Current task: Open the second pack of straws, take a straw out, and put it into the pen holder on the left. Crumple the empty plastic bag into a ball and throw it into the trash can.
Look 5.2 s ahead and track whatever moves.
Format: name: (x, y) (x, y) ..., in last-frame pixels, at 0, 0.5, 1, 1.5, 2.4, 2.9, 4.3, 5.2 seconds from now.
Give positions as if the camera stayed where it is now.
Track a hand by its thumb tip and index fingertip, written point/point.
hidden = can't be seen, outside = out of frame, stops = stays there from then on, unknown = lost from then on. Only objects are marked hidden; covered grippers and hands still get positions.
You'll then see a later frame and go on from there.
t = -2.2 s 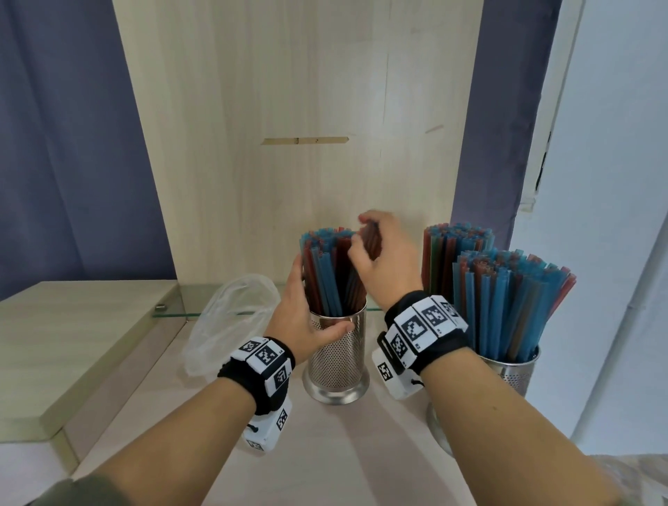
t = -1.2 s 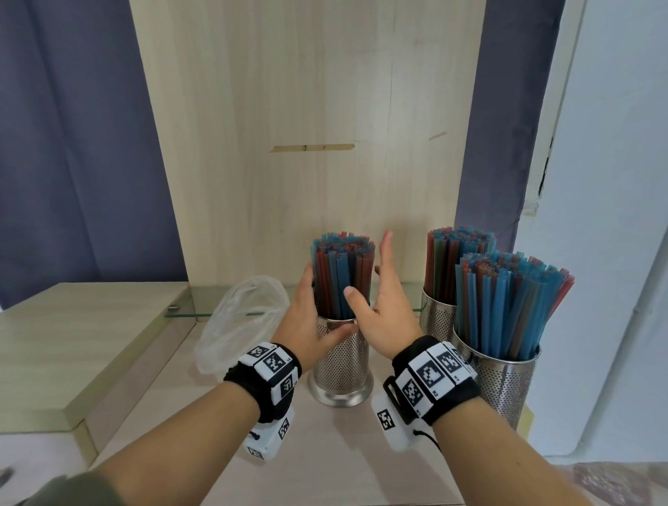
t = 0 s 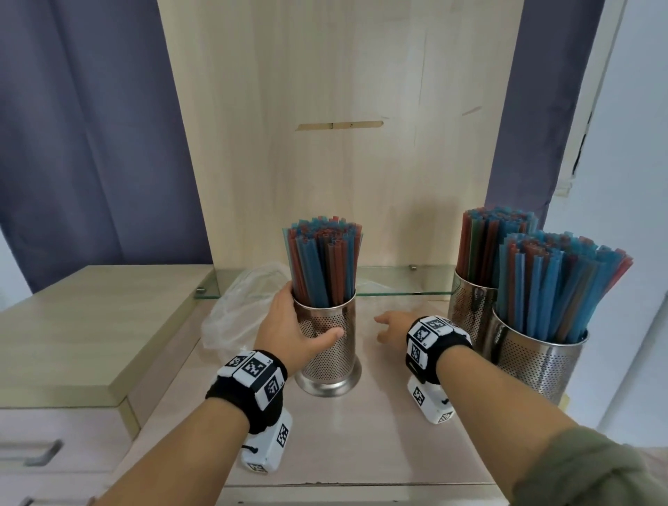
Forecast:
perforated metal holder with straws: (326, 319) (324, 319) (324, 313) (328, 313) (344, 303) stops
perforated metal holder with mostly blue straws: (539, 344) (539, 344) (539, 344) (539, 344) (463, 351) (436, 332) (420, 295) (420, 295)
thin clear plastic bag: (378, 300) (375, 318) (374, 389) (424, 417) (424, 417) (424, 417) (424, 417) (315, 401)
left hand: (344, 330)/(311, 281) (340, 329)/(307, 281) (339, 324)/(308, 278) (350, 322)/(294, 270) (519, 317)/(444, 248) (400, 288)/(351, 247) (330, 274)/(291, 255) (339, 409)/(328, 326)
right hand: (377, 337)/(376, 318) (367, 337)/(375, 298) (365, 402)/(379, 345) (545, 323)/(622, 285) (436, 362)/(477, 311) (418, 340)/(453, 290) (365, 341)/(389, 288) (330, 348)/(326, 325)

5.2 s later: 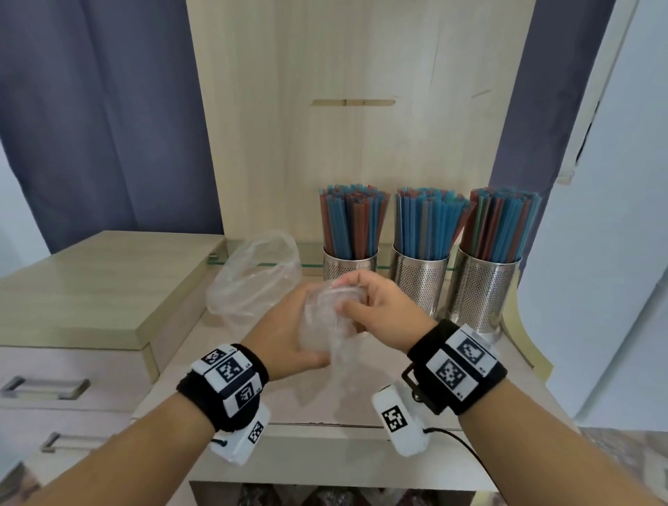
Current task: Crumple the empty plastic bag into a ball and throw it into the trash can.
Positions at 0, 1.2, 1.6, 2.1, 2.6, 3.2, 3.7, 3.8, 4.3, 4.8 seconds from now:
thin clear plastic bag: (332, 321) (340, 353) (332, 301) (335, 299) (399, 305) (473, 328) (526, 357) (574, 401) outside outside
translucent plastic bag: (254, 280) (254, 280) (290, 297) (310, 298) (383, 308) (451, 328) (501, 353) (566, 398) outside outside
left hand: (343, 358)/(336, 286) (288, 310)/(239, 246) (296, 313)/(277, 304) (332, 356)/(322, 299) (389, 332)/(381, 278) (460, 396)/(422, 280) (476, 384)/(469, 309) (521, 426)/(515, 340) outside (584, 473)/(564, 440)
right hand: (337, 305)/(334, 284) (367, 366)/(347, 331) (342, 319)/(345, 286) (332, 316)/(340, 273) (379, 318)/(376, 289) (417, 372)/(430, 293) (512, 420)/(532, 296) (474, 478)/(491, 343) outside outside

